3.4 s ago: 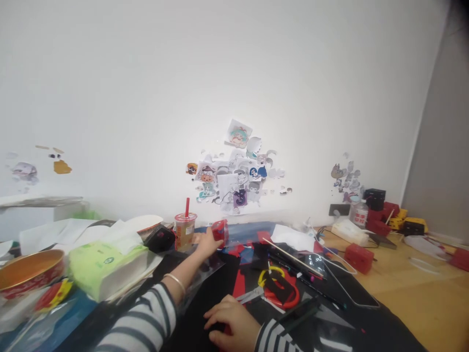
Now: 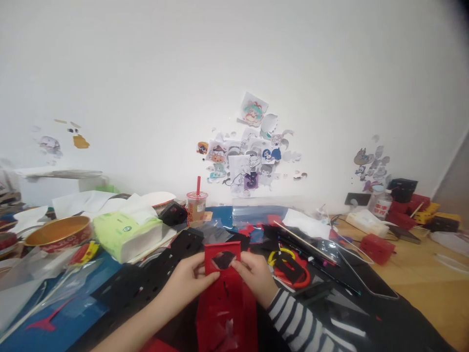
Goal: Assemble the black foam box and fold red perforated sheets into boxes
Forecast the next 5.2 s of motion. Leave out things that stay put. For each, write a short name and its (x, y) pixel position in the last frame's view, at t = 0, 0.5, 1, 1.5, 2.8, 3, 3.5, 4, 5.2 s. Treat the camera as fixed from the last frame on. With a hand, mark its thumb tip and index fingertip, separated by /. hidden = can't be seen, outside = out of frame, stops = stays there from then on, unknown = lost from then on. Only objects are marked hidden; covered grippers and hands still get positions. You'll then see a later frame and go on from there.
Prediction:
red cut-out paper box: (221, 295) (221, 296) (229, 276) (222, 277) (218, 283) (218, 283) (222, 280) (221, 278) (231, 259)
left hand: (222, 272)/(225, 261) (221, 273)/(226, 258) (218, 275)/(223, 247) (219, 267)/(220, 248) (211, 255)/(220, 254) (211, 256)/(220, 256) (216, 263)/(222, 257) (210, 270)/(220, 252) (216, 291)/(213, 243)
right hand: (232, 260)/(247, 274) (232, 261)/(248, 274) (241, 246)/(236, 253) (241, 255)/(230, 251) (236, 262)/(223, 260) (235, 264)/(221, 259) (237, 261)/(224, 260) (235, 271)/(223, 273) (248, 247)/(235, 245)

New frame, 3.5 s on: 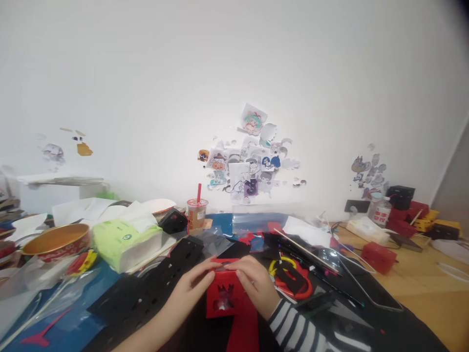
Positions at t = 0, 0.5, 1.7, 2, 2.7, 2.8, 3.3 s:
red cut-out paper box: (223, 290) (221, 289) (232, 269) (229, 282) (222, 292) (221, 293) (233, 275)
left hand: (217, 273)/(222, 267) (211, 279)/(220, 261) (217, 303)/(214, 252) (219, 286)/(218, 254) (206, 279)/(217, 271) (205, 276)/(214, 271) (221, 286)/(218, 254)
right hand: (238, 270)/(225, 269) (236, 281)/(224, 283) (249, 256)/(236, 253) (249, 255)/(231, 264) (229, 281)/(229, 268) (232, 275)/(228, 268) (253, 252)/(222, 288)

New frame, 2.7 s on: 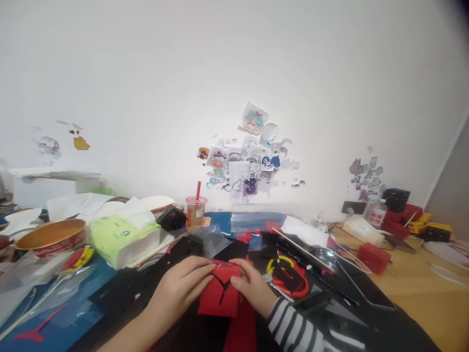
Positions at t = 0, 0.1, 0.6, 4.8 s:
red cut-out paper box: (221, 289) (219, 290) (231, 273) (221, 203)
left hand: (205, 277)/(216, 269) (204, 274)/(213, 268) (220, 283)/(217, 252) (193, 231)/(189, 232)
right hand: (228, 278)/(227, 266) (230, 273)/(227, 266) (252, 251)/(221, 285) unknown

